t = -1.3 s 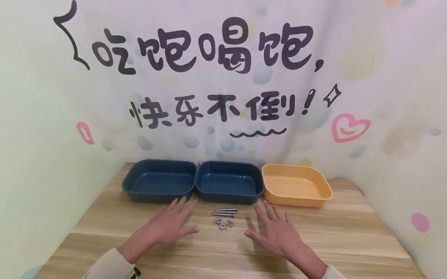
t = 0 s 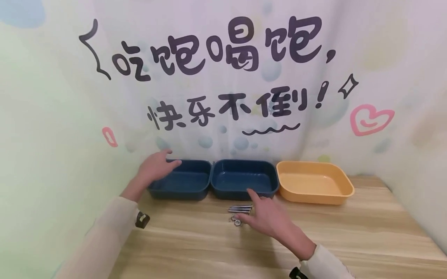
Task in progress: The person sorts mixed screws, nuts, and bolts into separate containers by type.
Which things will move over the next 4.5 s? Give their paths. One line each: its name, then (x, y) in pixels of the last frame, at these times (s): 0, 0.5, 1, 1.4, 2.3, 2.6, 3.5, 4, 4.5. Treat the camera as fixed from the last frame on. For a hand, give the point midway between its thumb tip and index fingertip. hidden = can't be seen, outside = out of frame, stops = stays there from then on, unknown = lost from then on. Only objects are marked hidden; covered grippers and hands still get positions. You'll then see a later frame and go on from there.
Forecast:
silver hex nut: (245, 220) (245, 220) (245, 220) (245, 220) (246, 217) (245, 217) (245, 216) (235, 201) (213, 180)
left hand: (176, 156) (161, 161) (152, 159) (149, 163) (153, 166) stops
right hand: (241, 201) (244, 196) (244, 201) (244, 208) (244, 218) (244, 218) (243, 218) (233, 202) (211, 181)

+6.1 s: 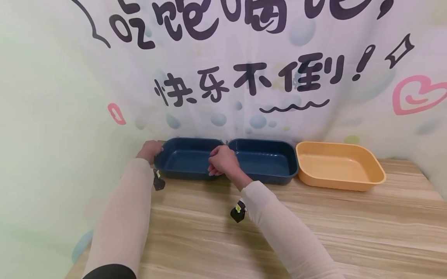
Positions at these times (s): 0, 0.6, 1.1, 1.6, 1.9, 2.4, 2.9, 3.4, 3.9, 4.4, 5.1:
silver hex nut: (248, 201) (248, 201) (248, 201) hidden hidden hidden (246, 201) (245, 201) (238, 183) (226, 164) hidden
right hand: (209, 158) (213, 161) (224, 170) (237, 181) (242, 189) (243, 199) (244, 202) (244, 203) (237, 187) (224, 166) (209, 159)

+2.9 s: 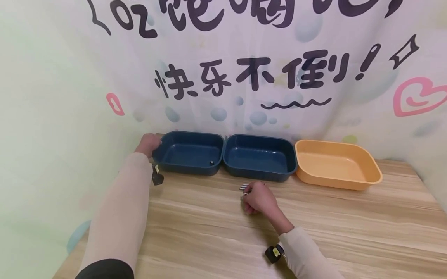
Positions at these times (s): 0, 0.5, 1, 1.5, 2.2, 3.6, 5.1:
silver hex nut: (244, 197) (244, 197) (237, 179) (226, 159) hidden hidden (217, 153)
right hand: (243, 198) (243, 199) (236, 183) (224, 162) (209, 154) (209, 152) (243, 187)

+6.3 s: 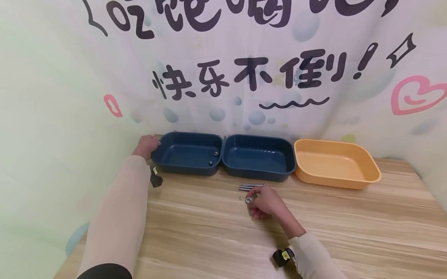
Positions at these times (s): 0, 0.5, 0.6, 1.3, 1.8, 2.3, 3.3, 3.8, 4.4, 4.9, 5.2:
silver hex nut: (249, 200) (241, 187) (240, 185) (221, 166) (210, 160) (205, 155) (209, 151) stops
right hand: (246, 202) (240, 188) (238, 186) (219, 169) (208, 163) (205, 156) (210, 153) (217, 156) (226, 163) (233, 172) (238, 179)

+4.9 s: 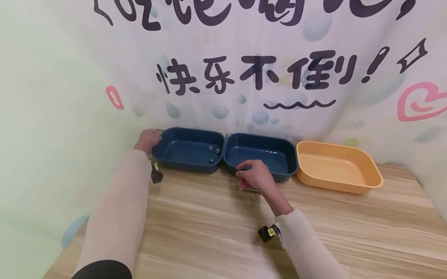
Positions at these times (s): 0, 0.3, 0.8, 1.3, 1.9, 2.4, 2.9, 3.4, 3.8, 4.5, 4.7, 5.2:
long silver bolt: hidden hidden hidden hidden (247, 192) (247, 191) (247, 191) (246, 190) (247, 190) (245, 169) (247, 159) (251, 161)
left hand: (159, 139) (159, 139) (159, 139) (159, 139) (168, 129) (205, 127) (221, 145) (222, 148) stops
right hand: (235, 172) (239, 179) (240, 185) (241, 189) (241, 193) (241, 193) (241, 193) (241, 192) (242, 193) (241, 170) (245, 156) (253, 148)

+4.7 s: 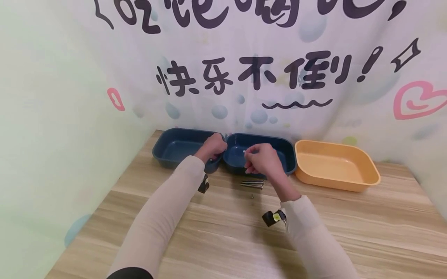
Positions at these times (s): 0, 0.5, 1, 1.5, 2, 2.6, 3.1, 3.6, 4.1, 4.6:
long silver bolt: (246, 158) (249, 159) hidden hidden hidden (270, 168) stops
right hand: (244, 155) (252, 148) (253, 151) (251, 161) (244, 174) (244, 182) (244, 185) (245, 188) stops

